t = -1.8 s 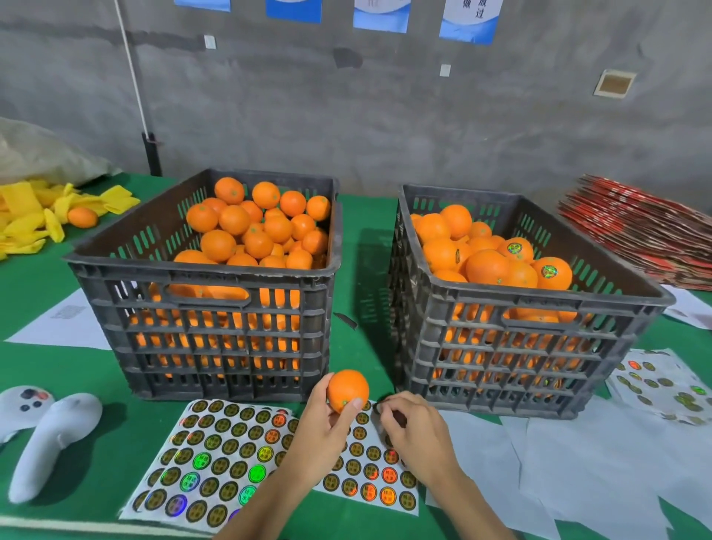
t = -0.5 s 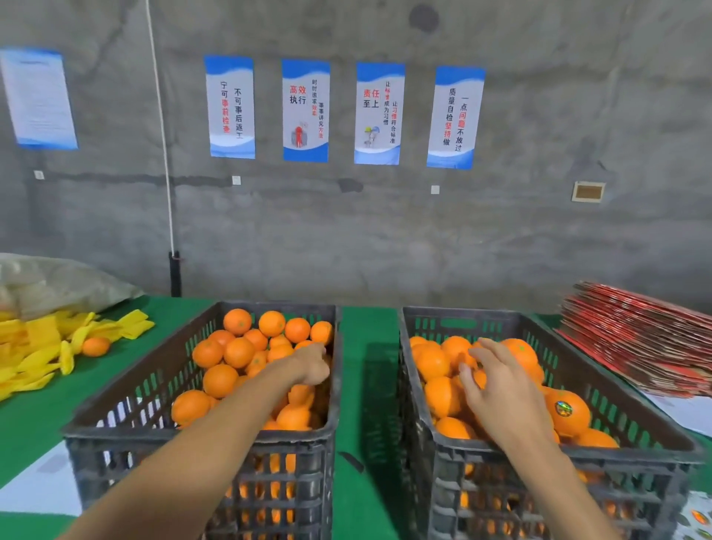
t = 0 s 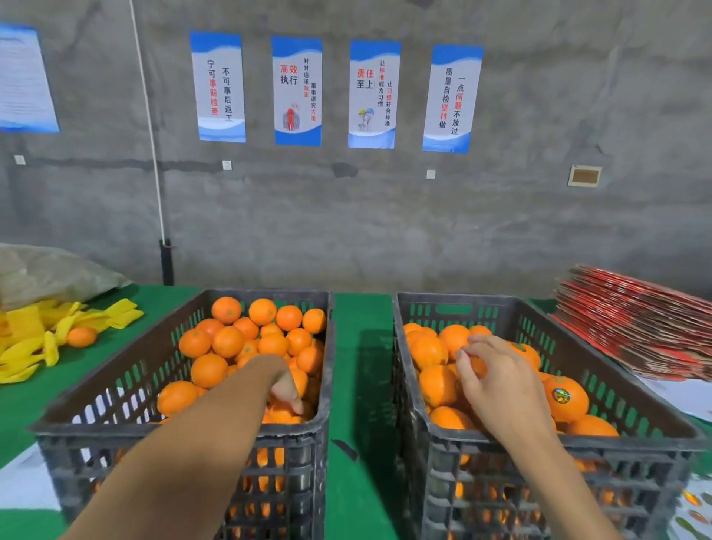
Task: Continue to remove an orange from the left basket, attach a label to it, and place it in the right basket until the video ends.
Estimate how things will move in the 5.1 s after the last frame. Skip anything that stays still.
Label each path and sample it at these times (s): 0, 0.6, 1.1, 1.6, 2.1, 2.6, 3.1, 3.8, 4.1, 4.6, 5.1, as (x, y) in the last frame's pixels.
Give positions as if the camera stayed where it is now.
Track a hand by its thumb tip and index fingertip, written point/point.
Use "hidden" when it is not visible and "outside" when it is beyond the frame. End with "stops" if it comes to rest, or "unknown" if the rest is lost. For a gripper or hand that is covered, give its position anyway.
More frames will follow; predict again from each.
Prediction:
orange: hidden (303, 364) (341, 357) outside outside outside outside (397, 374) (485, 341) (462, 350) (462, 349)
right hand: (462, 354)/(465, 350) (465, 350)/(464, 354) (371, 390)/(371, 369) outside/(386, 525) outside outside outside (390, 413)/(423, 354) (475, 356)/(499, 316) (485, 349)/(481, 314) (446, 348)/(464, 328)

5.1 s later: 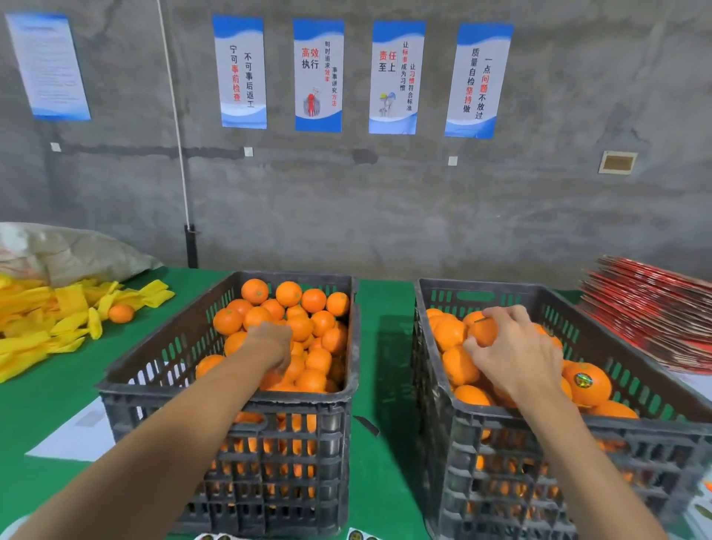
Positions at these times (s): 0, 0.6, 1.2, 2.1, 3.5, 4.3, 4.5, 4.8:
orange: hidden (389, 324) (391, 527) (376, 539) (486, 305) hidden hidden hidden
orange: hidden hidden hidden hidden (324, 322) (408, 337) (417, 407) (399, 497)
left hand: (285, 355)/(277, 346) (409, 347)/(386, 298) outside/(384, 503) outside/(367, 520) (330, 335)/(320, 305) (432, 354)/(411, 305) (440, 426)/(415, 370) (415, 516)/(395, 462)
right hand: (470, 331)/(488, 312) (443, 352)/(434, 325) outside/(412, 536) (420, 537)/outside (480, 337)/(485, 314) (458, 353)/(458, 325) (452, 417)/(447, 392) (427, 510)/(421, 486)

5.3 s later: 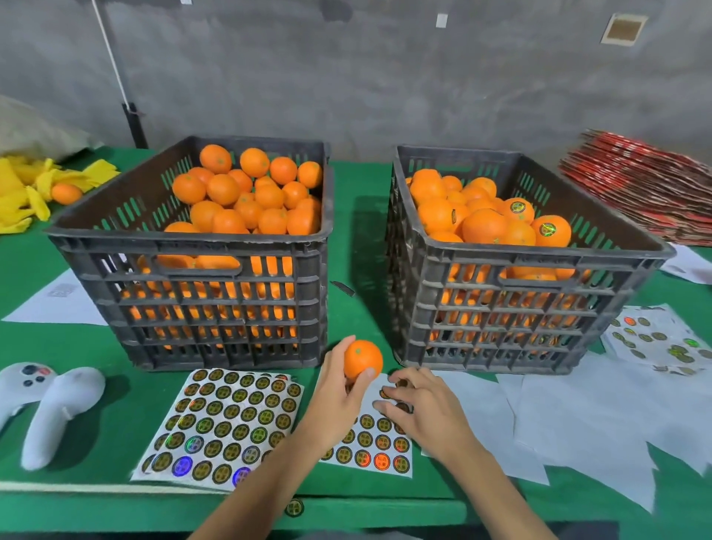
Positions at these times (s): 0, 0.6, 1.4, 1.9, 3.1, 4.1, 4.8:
orange: (362, 360) (358, 350) (459, 147) (475, 153) hidden hidden hidden
orange: hidden hidden hidden (303, 222) (363, 350) (364, 363) (359, 362)
left hand: (374, 369)/(358, 337) (367, 355)/(350, 327) (411, 141)/(385, 118) (312, 221)/(315, 203) (375, 361)/(354, 324) (371, 375)/(357, 336) (369, 372)/(352, 336)
right hand: (377, 400)/(381, 386) (396, 348)/(393, 348) (450, 174)/(484, 131) (459, 185)/(468, 157) (389, 363)/(378, 351) (378, 422)/(376, 394) (387, 374)/(383, 379)

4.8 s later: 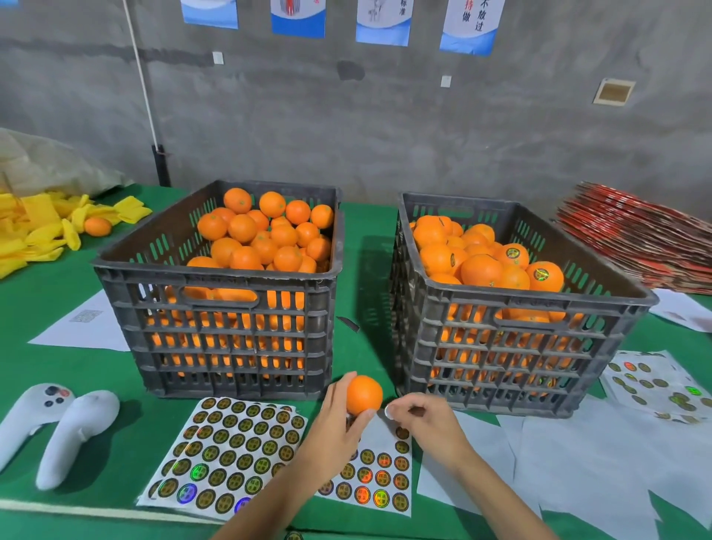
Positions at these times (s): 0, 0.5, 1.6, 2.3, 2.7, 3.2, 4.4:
orange: (363, 395) (361, 327) (500, 189) (500, 189) hidden hidden hidden
orange: hidden hidden (312, 274) (355, 222) (379, 316) (366, 406) (362, 405)
round label sticker: (389, 412) (384, 322) hidden hidden hidden hidden hidden
left hand: (372, 407)/(357, 370) (369, 337)/(350, 310) (308, 281)/(321, 254) (372, 241)/(351, 194) (381, 340)/(383, 296) (373, 422)/(365, 380) (368, 419)/(363, 379)
right hand: (389, 410)/(385, 414) (387, 331)/(382, 324) (470, 230)/(477, 212) (407, 254)/(404, 228) (398, 340)/(397, 326) (387, 442)/(399, 413) (395, 423)/(390, 427)

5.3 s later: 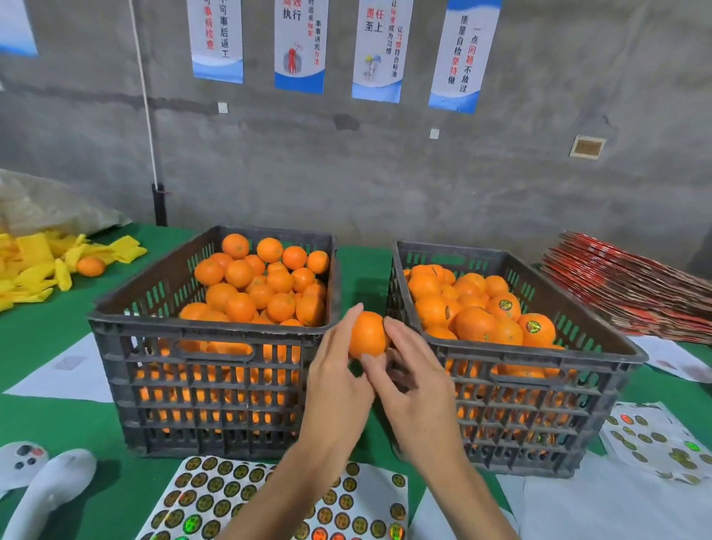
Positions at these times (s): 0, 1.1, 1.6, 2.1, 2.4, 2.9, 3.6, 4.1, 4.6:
orange: hidden (311, 308) (337, 276) (384, 413) (367, 454) (364, 466) (363, 461) (370, 353) (456, 267)
round label sticker: hidden hidden hidden (399, 512) (399, 512) (397, 486) (401, 468) hidden hidden
left hand: (381, 356)/(366, 305) (311, 307)/(307, 290) (345, 280)/(330, 262) (402, 428)/(380, 391) (384, 465)/(363, 437) (377, 482)/(362, 448) (378, 474)/(362, 444) (383, 360)/(360, 338) (364, 267)/(363, 239)
right hand: (368, 359)/(384, 322) (485, 295)/(466, 288) (384, 316)/(382, 291) (384, 442)/(398, 393) (391, 492)/(394, 470) (393, 489)/(395, 483) (402, 467)/(398, 475) (395, 352)/(389, 337) (443, 277)/(468, 255)

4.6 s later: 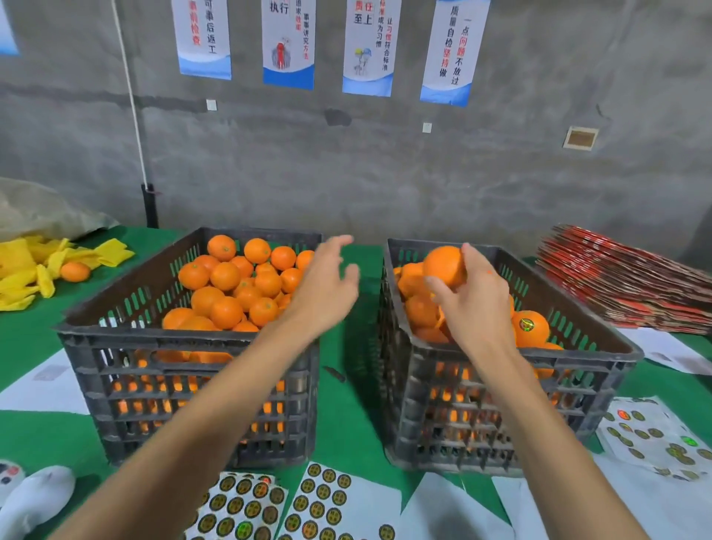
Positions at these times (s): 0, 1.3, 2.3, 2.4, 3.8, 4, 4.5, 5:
orange: hidden (380, 356) (354, 446) (354, 447) (357, 371) (374, 306) hidden hidden
left hand: (350, 268)/(348, 239) (389, 368)/(370, 332) (363, 454)/(349, 425) (364, 455)/(350, 424) (369, 384)/(344, 352) (389, 332)/(357, 284) (297, 284)/(295, 262) (298, 300)/(292, 280)
right hand: (432, 277)/(457, 253) (403, 366)/(403, 340) (373, 500)/(380, 472) (369, 494)/(376, 468) (373, 370)/(376, 347) (361, 316)/(391, 284) (434, 275)/(426, 262) (414, 280)/(407, 269)

